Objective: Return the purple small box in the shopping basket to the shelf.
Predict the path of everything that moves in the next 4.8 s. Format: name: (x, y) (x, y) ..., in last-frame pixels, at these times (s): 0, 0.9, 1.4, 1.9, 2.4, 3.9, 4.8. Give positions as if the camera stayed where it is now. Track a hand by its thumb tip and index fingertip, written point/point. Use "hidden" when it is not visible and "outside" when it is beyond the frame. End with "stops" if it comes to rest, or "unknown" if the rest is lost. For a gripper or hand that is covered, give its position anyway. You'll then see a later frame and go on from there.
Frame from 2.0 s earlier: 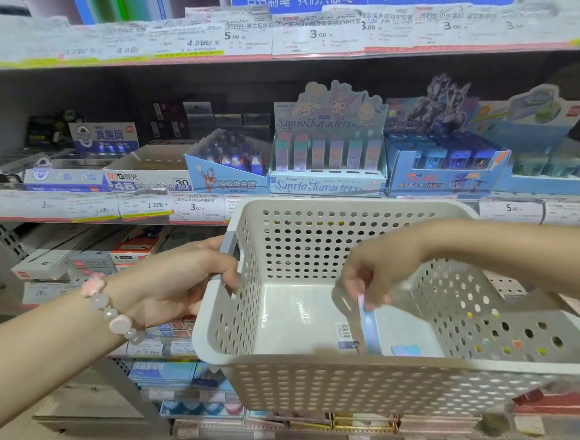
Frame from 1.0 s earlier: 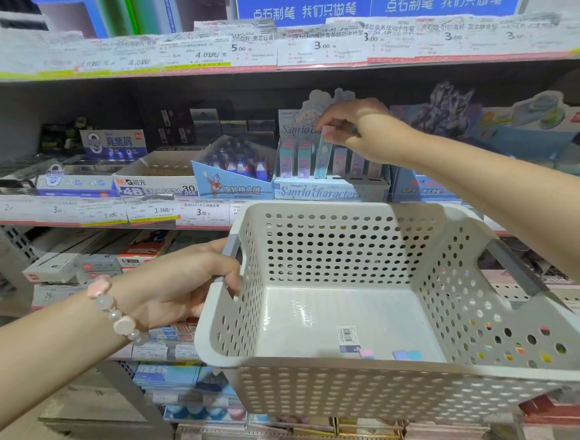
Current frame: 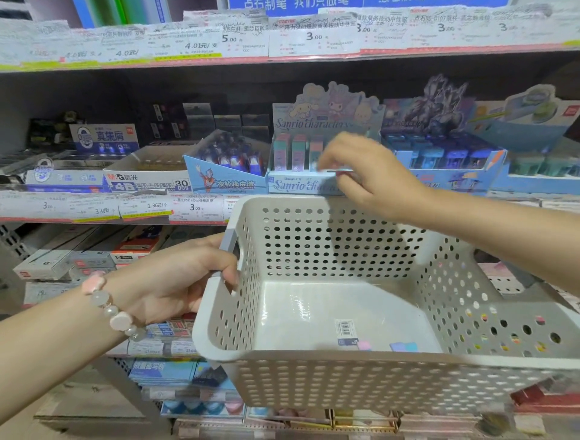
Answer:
small blue box with pink cap: (364, 346) (357, 348) (346, 138) (335, 146) (334, 156) stops
small pink-purple box: (411, 347) (411, 347) (411, 347) (411, 347) (411, 347) (383, 323) (355, 147)
right hand: (344, 172)/(320, 167) (359, 355)/(358, 342) (345, 114)/(343, 112) (332, 128)/(331, 122) (372, 150)/(337, 139) (372, 307)/(370, 299) (352, 125)/(353, 120)

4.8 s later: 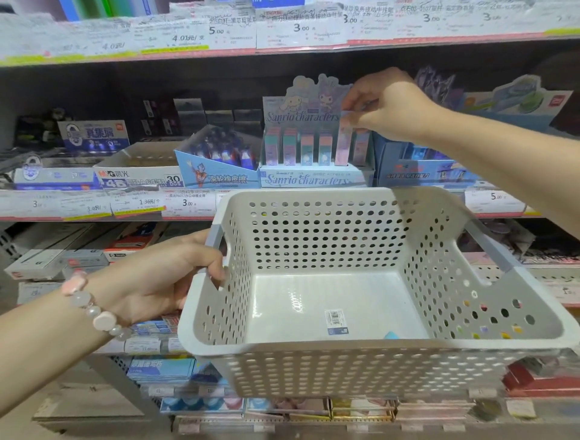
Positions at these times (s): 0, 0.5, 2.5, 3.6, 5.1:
white perforated plastic basket: (352, 292) (351, 292) (349, 290) (352, 285) (332, 301)
small pink-purple box: (344, 139) (343, 148) stops
small purple box with teal cap: (391, 336) (391, 336) (381, 327) (365, 139) (361, 151)
left hand: (219, 283)/(258, 256) (219, 283)/(258, 255) (221, 282)/(259, 253) (220, 279)/(259, 254) (199, 318)/(233, 267)
right hand: (341, 118)/(343, 113) (375, 146)/(345, 131) (363, 321)/(368, 325) (370, 127)/(350, 118) (398, 205)/(382, 182)

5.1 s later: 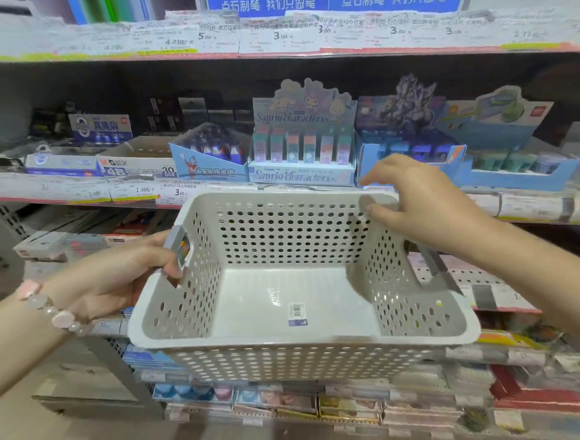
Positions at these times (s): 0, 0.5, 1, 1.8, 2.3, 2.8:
white perforated plastic basket: (301, 286) (240, 349) (176, 427) outside outside outside
left hand: (173, 289)/(214, 250) (118, 363)/(162, 315) (84, 439)/(108, 389) outside outside outside
right hand: (368, 200)/(355, 179) (357, 326)/(334, 272) (280, 417)/(279, 395) outside outside outside

